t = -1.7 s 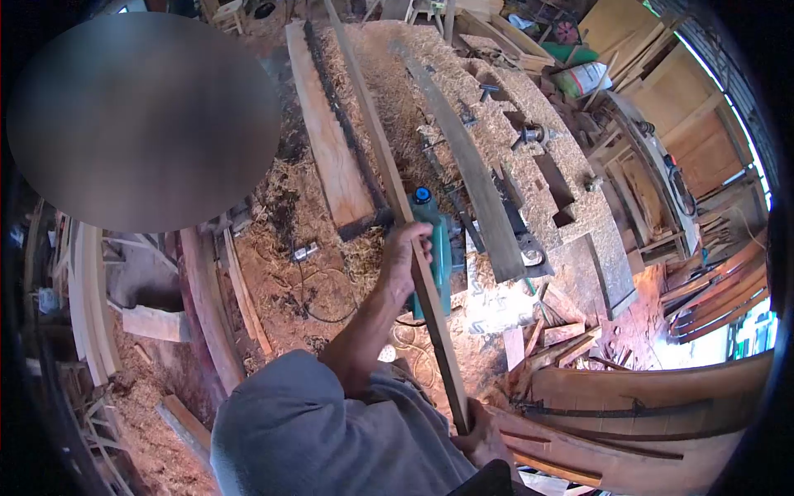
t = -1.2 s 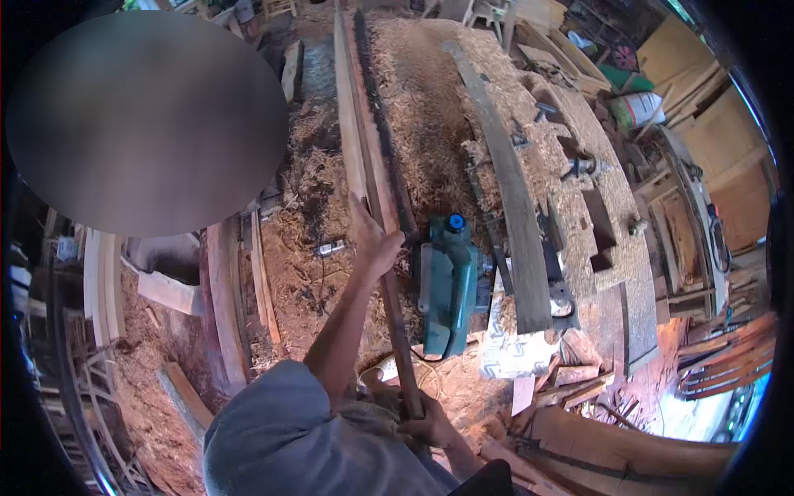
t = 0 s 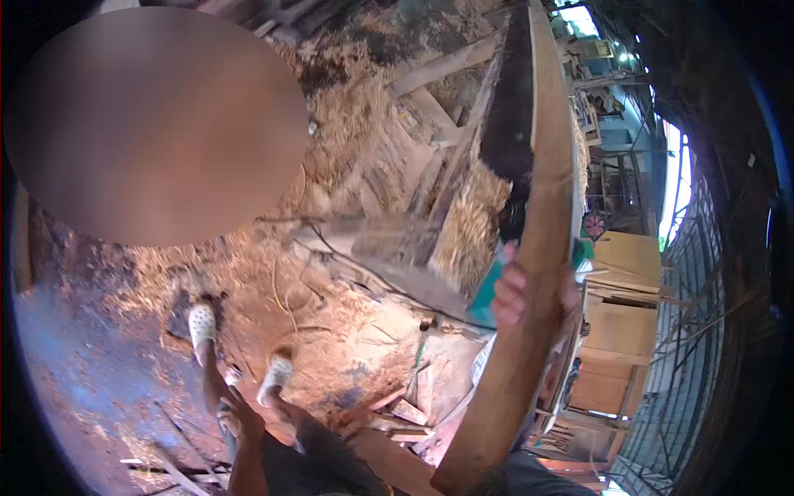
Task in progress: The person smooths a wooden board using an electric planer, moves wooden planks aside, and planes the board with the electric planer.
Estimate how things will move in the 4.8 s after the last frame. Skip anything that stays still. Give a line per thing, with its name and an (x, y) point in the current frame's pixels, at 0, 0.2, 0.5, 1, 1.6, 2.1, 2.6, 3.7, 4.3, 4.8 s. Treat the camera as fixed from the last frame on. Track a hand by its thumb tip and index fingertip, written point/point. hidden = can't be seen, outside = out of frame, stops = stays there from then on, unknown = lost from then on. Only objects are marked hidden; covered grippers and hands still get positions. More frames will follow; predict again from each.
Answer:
long narrow wooden plank: (550, 205) (567, 198) (591, 213) (578, 236) (574, 264) (477, 182) (446, 176) (532, 195) (533, 256) (561, 245)
left hand: (250, 415)/(227, 389) (264, 424)/(248, 406) (284, 435)/(279, 424) (271, 425)/(267, 416) (269, 424)/(264, 415) (276, 444)/(261, 428) outside (598, 425)/(584, 379) (527, 452)/(505, 435) outside/(300, 481)
right hand: (575, 264)/(506, 244) (588, 261)/(505, 249) (588, 266)/(509, 275) (582, 291)/(500, 274) (566, 291)/(504, 258) (586, 283)/(536, 301) (503, 440)/(469, 448) (637, 246)/(621, 248) (580, 330)/(581, 326) (629, 320)/(628, 316)

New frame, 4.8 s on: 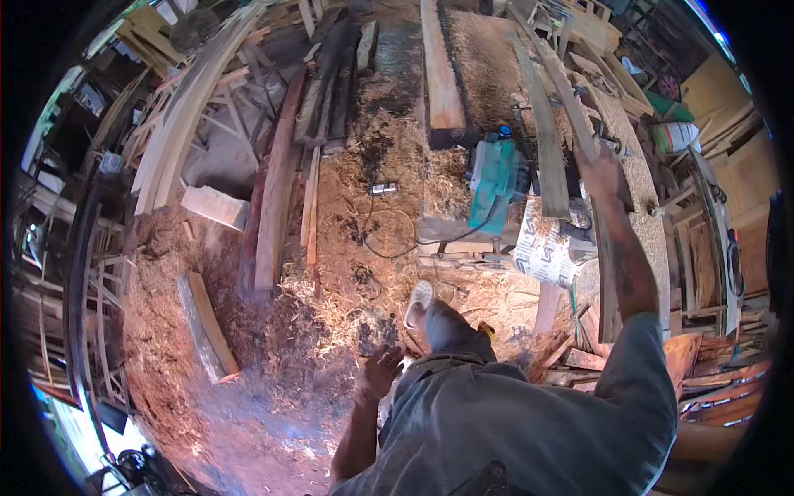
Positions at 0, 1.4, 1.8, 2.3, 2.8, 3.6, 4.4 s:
long narrow wooden plank: (583, 136) (617, 187) stops
green electric planer: (494, 180) (450, 165) (451, 149) (449, 128) (443, 108) (438, 79) (438, 63)
left hand: (376, 350)/(389, 343) (468, 100)/(469, 96) (467, 93)/(468, 87) (463, 80)/(466, 74) (457, 64)/(459, 59) (454, 48)/(457, 43) (450, 36)/(453, 33)
right hand: (577, 154)/(593, 150) (430, 122)/(444, 135) (435, 110)/(445, 118) (429, 95)/(441, 99) (425, 74)/(435, 79) (426, 48)/(432, 54) (425, 37)/(432, 41)

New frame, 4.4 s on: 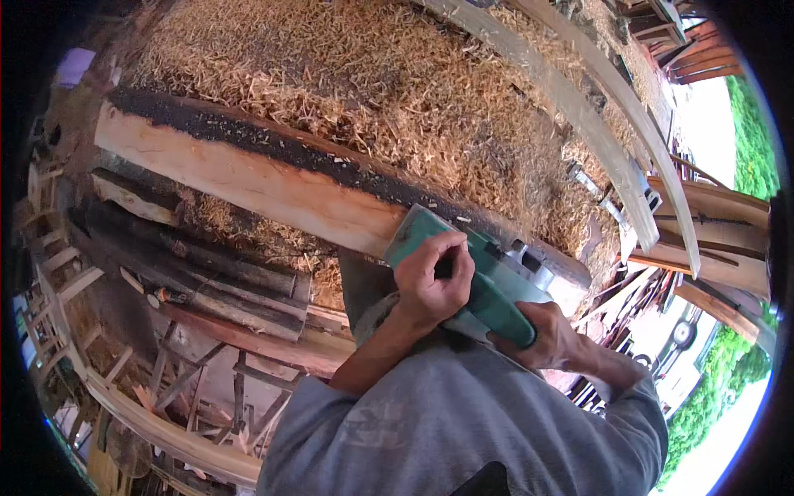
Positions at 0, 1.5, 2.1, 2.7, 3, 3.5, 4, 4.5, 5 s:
green electric planer: (478, 275) (251, 201) (171, 180) (130, 161) (111, 155) (93, 143) (83, 136) (74, 130) (80, 131)
left hand: (464, 248)/(461, 235) (237, 167)/(225, 157) (163, 145)/(155, 135) (128, 133)/(123, 125) (110, 127)/(106, 121) (91, 121)/(88, 114) (83, 118)/(80, 113) (78, 117)/(77, 113) (69, 113)/(69, 111)
right hand: (498, 345)/(511, 330) (281, 288)/(301, 265) (186, 247)/(204, 227) (129, 214)/(146, 199) (108, 202)/(124, 188) (87, 181)/(100, 168) (75, 169)/(86, 158) (63, 162)/(74, 149) (59, 162)/(69, 149)

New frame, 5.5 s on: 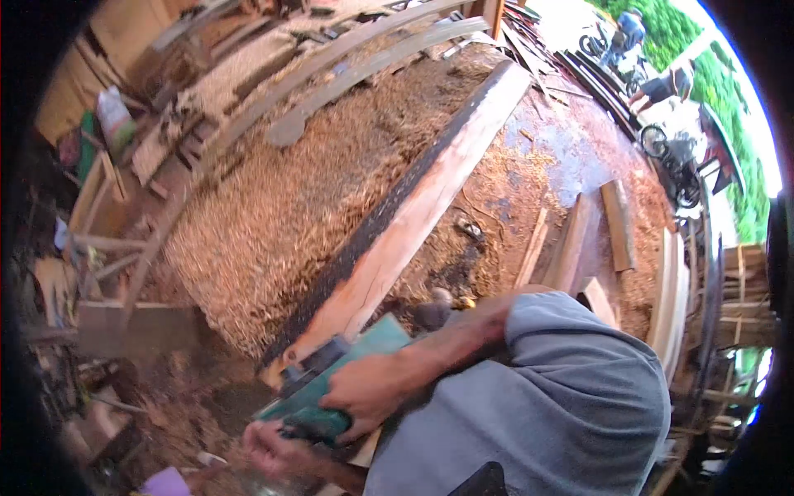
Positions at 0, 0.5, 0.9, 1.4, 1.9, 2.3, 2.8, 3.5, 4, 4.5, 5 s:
green electric planer: (333, 378) (557, 198) (550, 104) (530, 60) (534, 45) (521, 47) (511, 58) (483, 98) (455, 147) (414, 221) (364, 304)
left hand: (256, 425)/(254, 423) (518, 164)/(515, 162) (515, 80)/(514, 76) (506, 52)/(503, 48) (515, 42)/(514, 42) (505, 44)/(503, 42) (490, 57)/(487, 56) (455, 94)/(452, 93) (403, 147)/(398, 148) (374, 288)/(366, 304) (483, 303)/(484, 308)
right hand: (352, 442)/(348, 408) (576, 228)/(565, 223) (569, 125)/(561, 124) (555, 74)/(549, 75) (550, 47)/(548, 45) (540, 47)/(537, 43) (531, 59)/(528, 56) (509, 94)/(505, 90) (475, 141)/(467, 137) (412, 221)/(402, 220) (335, 336)/(341, 312)

